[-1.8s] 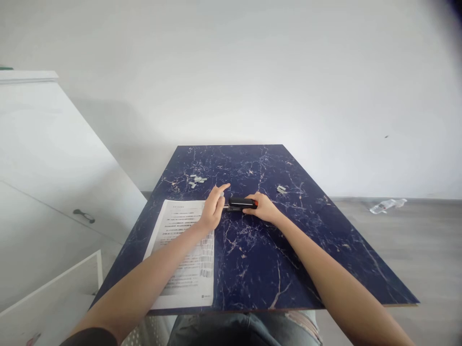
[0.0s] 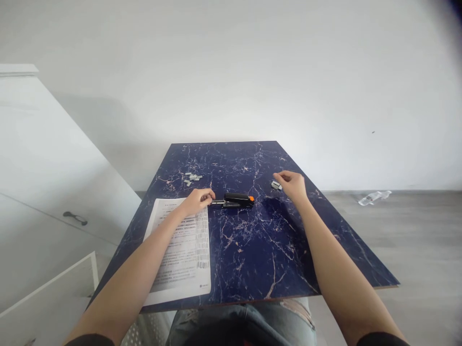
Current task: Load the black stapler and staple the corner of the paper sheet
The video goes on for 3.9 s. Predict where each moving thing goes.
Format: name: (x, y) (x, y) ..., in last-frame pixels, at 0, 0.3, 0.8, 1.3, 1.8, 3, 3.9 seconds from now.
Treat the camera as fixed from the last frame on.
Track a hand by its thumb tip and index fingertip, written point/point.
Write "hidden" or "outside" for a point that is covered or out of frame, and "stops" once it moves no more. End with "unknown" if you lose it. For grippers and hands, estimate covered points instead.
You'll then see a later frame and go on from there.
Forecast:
black stapler: (238, 200) (239, 200) (239, 200) (239, 199) (237, 199) (304, 223) (304, 223)
left hand: (213, 199)/(215, 201) (214, 205)/(215, 202) (225, 205)/(225, 202) (226, 204)/(226, 202) (217, 200)/(215, 204) stops
right hand: (274, 177)/(274, 180) (245, 206)/(243, 199) (244, 207)/(242, 200) (244, 207)/(242, 200) (238, 202)/(236, 195) (231, 207)/(236, 213) (237, 213)/(240, 215)

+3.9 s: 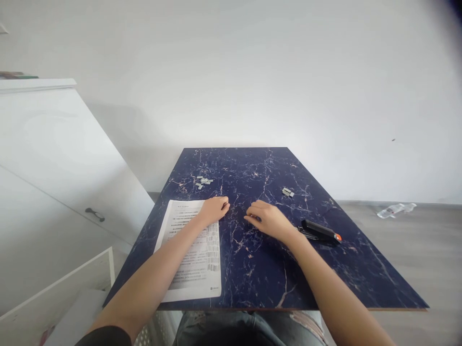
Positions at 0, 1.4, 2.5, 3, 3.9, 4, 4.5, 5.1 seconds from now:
black stapler: (320, 232) (313, 231) (312, 231) (311, 231) (311, 231) stops
right hand: (248, 217)/(251, 219) (316, 235)/(313, 222) (315, 235)/(311, 223) (315, 234)/(311, 222) (314, 234)/(310, 222) (314, 234)/(310, 222) (312, 233)/(309, 217) (307, 229)/(305, 205)

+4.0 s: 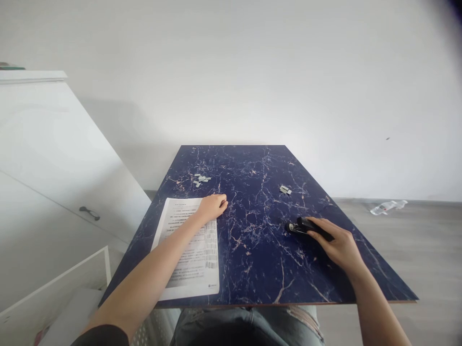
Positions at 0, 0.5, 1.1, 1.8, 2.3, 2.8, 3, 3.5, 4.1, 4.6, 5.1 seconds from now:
black stapler: (308, 228) (308, 227) (305, 226) (305, 225) (302, 224) (278, 212) (269, 217) (273, 217) (273, 217) (275, 218) (276, 215)
right hand: (311, 231)/(307, 219) (309, 230)/(306, 214) (304, 227)/(303, 203) (304, 228)/(305, 207) (303, 226)/(303, 216) (279, 215)/(276, 206) (269, 218)/(267, 210) (271, 219)/(270, 210) (272, 219)/(270, 210) (274, 220)/(273, 212) (289, 191)/(287, 187)

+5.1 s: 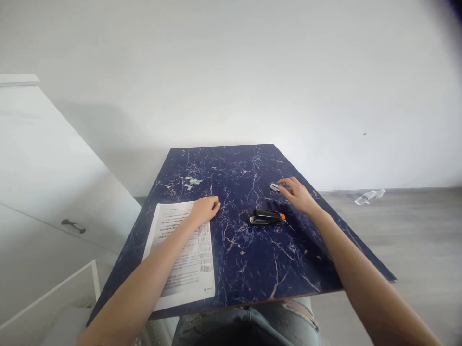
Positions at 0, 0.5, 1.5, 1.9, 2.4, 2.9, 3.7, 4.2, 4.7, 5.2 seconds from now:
pile of staple pieces: (193, 182) (193, 182) (184, 181) (184, 180) (185, 180) (186, 182) (198, 166) (184, 186) (187, 196) (195, 204)
silver staple strip: (274, 187) (274, 187) (274, 187) (274, 187) (274, 187) (274, 187) (274, 187) (274, 187) (274, 187) (264, 182)
left hand: (218, 204)/(216, 209) (218, 204)/(215, 209) (216, 203)/(217, 206) (216, 204)/(216, 206) (217, 205)/(215, 209) (216, 205)/(215, 208) (199, 188)/(201, 191) (184, 181)/(184, 181) (188, 185)/(186, 187) (198, 195)/(196, 197)
right hand: (278, 189)/(276, 185) (265, 174)/(269, 177) (179, 183)/(181, 178) (178, 182)/(179, 175) (181, 180)/(184, 181) (181, 180)/(185, 182) (192, 158)/(193, 164) (180, 169)/(185, 181) (190, 154)/(193, 166) (273, 175)/(266, 170)

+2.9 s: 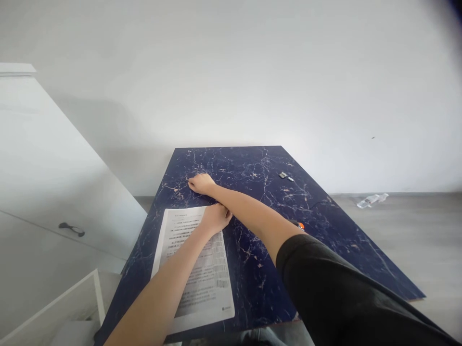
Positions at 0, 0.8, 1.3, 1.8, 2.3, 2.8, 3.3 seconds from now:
pile of staple pieces: (194, 185) (208, 168) (196, 191) (198, 202) (208, 211) (209, 213) (220, 214)
silver staple strip: (283, 175) (283, 175) (283, 175) (283, 175) (276, 178) (270, 182) (235, 197)
left hand: (228, 211)/(226, 214) (210, 193)/(213, 196) (195, 186)/(196, 186) (200, 190)/(198, 192) (211, 201)/(210, 203) (213, 203)/(212, 206) (217, 202)/(222, 203)
right hand: (189, 183)/(193, 185) (202, 160)/(203, 167) (192, 173)/(198, 185) (205, 157)/(207, 170) (286, 179)/(278, 174) (274, 183)/(270, 178) (240, 199)/(234, 194)

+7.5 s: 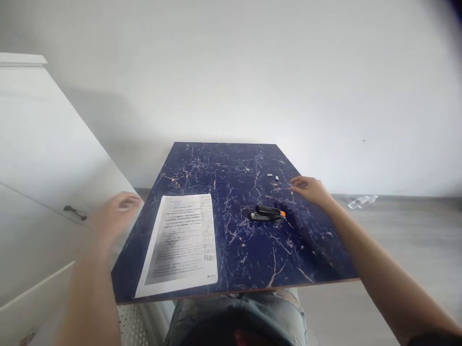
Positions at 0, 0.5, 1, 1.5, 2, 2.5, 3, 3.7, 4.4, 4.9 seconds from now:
black stapler: (268, 213) (268, 213) (268, 213) (268, 213) (268, 213) (268, 213) (264, 201) (237, 190) stops
printed paper sheet: (180, 240) (196, 243) (211, 246) (209, 247) (207, 248) (181, 254) (185, 254) stops
pair of short staple strips: (274, 177) (272, 174) (267, 177) (213, 186) (190, 186) (191, 185) (191, 185) (191, 185) hidden hidden
right hand: (290, 187)/(290, 184) (272, 176)/(271, 172) (267, 179)/(265, 177) (213, 185)/(210, 183) (189, 188)/(187, 185) (250, 195)/(246, 192) (257, 208)/(255, 203) (237, 199)/(233, 185) (248, 188)/(243, 189) (249, 189)/(243, 189)

